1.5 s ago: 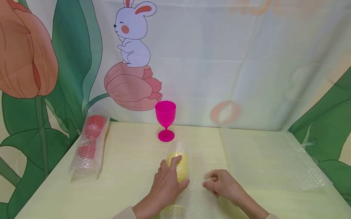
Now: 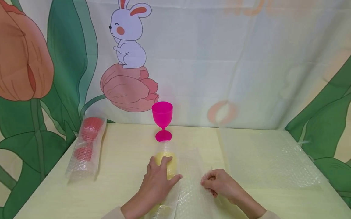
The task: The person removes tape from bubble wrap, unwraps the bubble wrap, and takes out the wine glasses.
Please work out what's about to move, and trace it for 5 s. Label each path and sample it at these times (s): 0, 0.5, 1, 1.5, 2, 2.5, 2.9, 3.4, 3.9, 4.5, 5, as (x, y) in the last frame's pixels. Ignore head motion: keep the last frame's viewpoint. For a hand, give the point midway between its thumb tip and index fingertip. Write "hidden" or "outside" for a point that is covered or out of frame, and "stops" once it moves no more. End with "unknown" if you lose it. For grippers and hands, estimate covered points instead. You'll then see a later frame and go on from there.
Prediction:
yellow plastic wine glass: (165, 168) (163, 169) (161, 167) (159, 167) (157, 169) (155, 169) (154, 170) (151, 170) (150, 171) (145, 172) (142, 169)
clear bubble wrap sheet: (183, 184) (182, 185) (180, 184) (179, 184) (177, 184) (175, 185) (174, 184) (173, 185) (172, 184) (170, 184) (168, 184)
left hand: (173, 161) (168, 160) (166, 161) (167, 163) (164, 165) (159, 165) (156, 165) (153, 165) (155, 166) (144, 166) (140, 162)
right hand: (195, 176) (196, 177) (196, 178) (196, 179) (196, 180) (197, 181) (198, 182) (199, 182) (201, 182) (202, 182) (204, 182)

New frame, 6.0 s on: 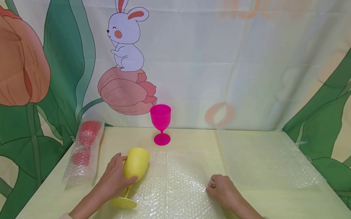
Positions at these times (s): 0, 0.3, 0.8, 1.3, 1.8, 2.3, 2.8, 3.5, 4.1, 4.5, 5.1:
yellow plastic wine glass: (135, 168) (134, 168) (133, 168) (132, 167) (129, 166) (127, 166) (124, 168) (124, 173) (121, 175) (115, 179) (106, 184)
left hand: (133, 161) (131, 162) (131, 157) (133, 156) (128, 152) (128, 155) (128, 155) (126, 156) (126, 161) (120, 167) (109, 173)

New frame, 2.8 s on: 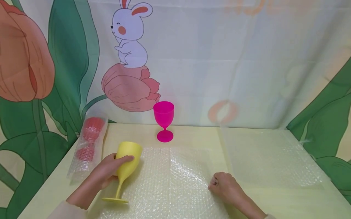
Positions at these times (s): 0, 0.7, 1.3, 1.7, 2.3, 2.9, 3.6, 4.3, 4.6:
yellow plastic wine glass: (127, 164) (127, 169) (125, 171) (119, 175) (110, 180) (108, 178) (114, 177) (110, 175) (110, 174)
left hand: (131, 152) (129, 153) (129, 157) (124, 164) (113, 170) (113, 168) (119, 165) (115, 167) (115, 165)

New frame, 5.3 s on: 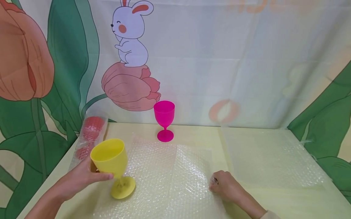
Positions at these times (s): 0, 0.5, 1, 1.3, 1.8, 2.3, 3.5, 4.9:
yellow plastic wine glass: (111, 164) (111, 159) (111, 152) (111, 147) (116, 139) (122, 131) (134, 118) (137, 115)
left hand: (117, 155) (117, 151) (117, 147) (118, 143) (122, 136) (127, 128) (137, 115) (138, 112)

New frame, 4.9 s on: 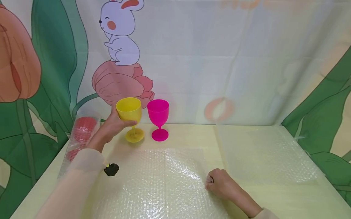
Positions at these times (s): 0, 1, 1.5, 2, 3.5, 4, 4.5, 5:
clear bubble wrap sheet: (161, 183) (160, 183) (160, 183) (160, 183) (162, 182) (168, 181) (182, 179) (196, 177)
left hand: (132, 112) (134, 112) (134, 114) (134, 114) (129, 119) (123, 124) (115, 127) (100, 128)
right hand: (200, 178) (201, 179) (201, 178) (201, 178) (209, 174) (210, 170) (219, 161) (229, 155)

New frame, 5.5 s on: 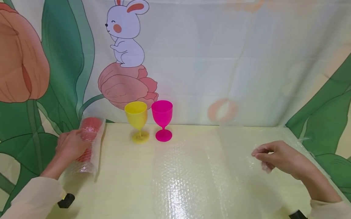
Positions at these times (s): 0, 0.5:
clear bubble wrap sheet: (207, 175) (216, 173)
right hand: (241, 151) (251, 146)

